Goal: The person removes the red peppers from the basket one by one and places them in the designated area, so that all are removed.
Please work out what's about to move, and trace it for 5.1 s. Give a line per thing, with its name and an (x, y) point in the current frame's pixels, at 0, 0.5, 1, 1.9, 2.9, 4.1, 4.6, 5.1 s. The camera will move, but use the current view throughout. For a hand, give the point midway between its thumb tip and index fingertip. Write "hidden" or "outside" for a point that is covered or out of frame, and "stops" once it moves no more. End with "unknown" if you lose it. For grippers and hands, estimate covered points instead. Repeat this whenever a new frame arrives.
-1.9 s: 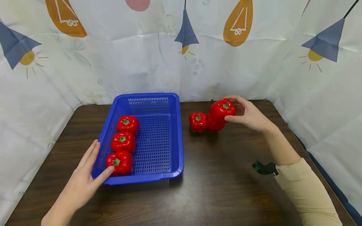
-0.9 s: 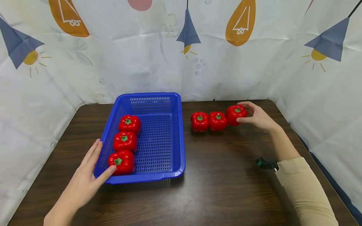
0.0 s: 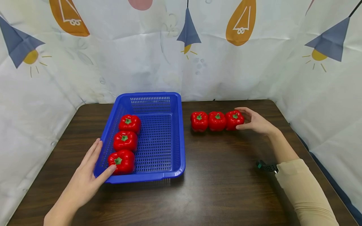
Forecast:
right hand: (232, 118) (239, 115) (230, 108) (198, 112) (169, 128) (138, 142) (133, 132) (130, 124)

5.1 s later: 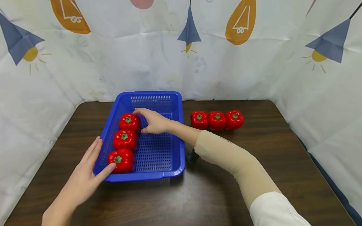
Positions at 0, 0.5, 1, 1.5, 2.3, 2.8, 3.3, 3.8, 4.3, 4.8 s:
red bell pepper: (130, 122) (130, 123) (134, 123) (137, 123) (145, 115) (153, 111) (168, 111) (185, 110) (194, 112) (199, 114)
right hand: (129, 123) (128, 122) (130, 121) (132, 122) (138, 114) (147, 110) (162, 108) (179, 108) (190, 110) (195, 113)

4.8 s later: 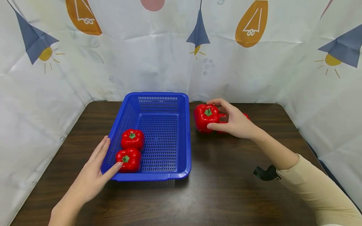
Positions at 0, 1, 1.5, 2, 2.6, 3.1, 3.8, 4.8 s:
red bell pepper: (207, 117) (214, 124) (215, 139) (212, 143) (210, 139) (210, 139) (206, 139) (206, 139)
right hand: (202, 115) (212, 122) (213, 138) (208, 141) (205, 139) (207, 140) (211, 137) (195, 132)

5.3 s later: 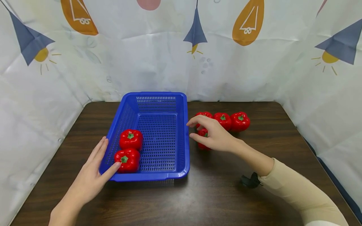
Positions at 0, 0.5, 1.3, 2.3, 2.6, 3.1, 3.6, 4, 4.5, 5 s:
right hand: (183, 132) (177, 135) (166, 142) (158, 144) (151, 144) (139, 147) (133, 153) (132, 157) (130, 159) (128, 158)

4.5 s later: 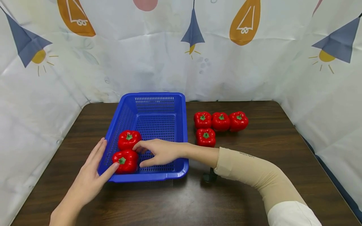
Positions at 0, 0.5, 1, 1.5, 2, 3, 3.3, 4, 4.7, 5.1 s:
red bell pepper: (130, 140) (130, 140) (130, 140) (130, 140) (129, 140) (137, 141) (138, 141) (144, 138) (150, 131) (156, 130)
right hand: (129, 159) (127, 159) (127, 159) (128, 152) (124, 142) (132, 141) (131, 142) (135, 139) (142, 131) (148, 130)

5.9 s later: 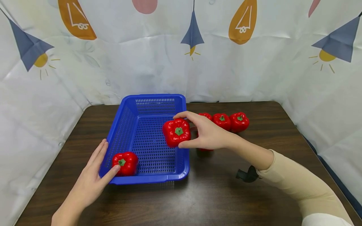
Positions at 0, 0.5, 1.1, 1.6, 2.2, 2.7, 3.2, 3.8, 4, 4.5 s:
red bell pepper: (176, 132) (185, 129) (195, 126) (201, 125) (209, 124) (211, 125) (212, 125) (223, 121) (227, 122) (228, 125)
right hand: (169, 133) (180, 128) (190, 125) (197, 124) (206, 123) (207, 124) (209, 124) (221, 120) (223, 120) (225, 124)

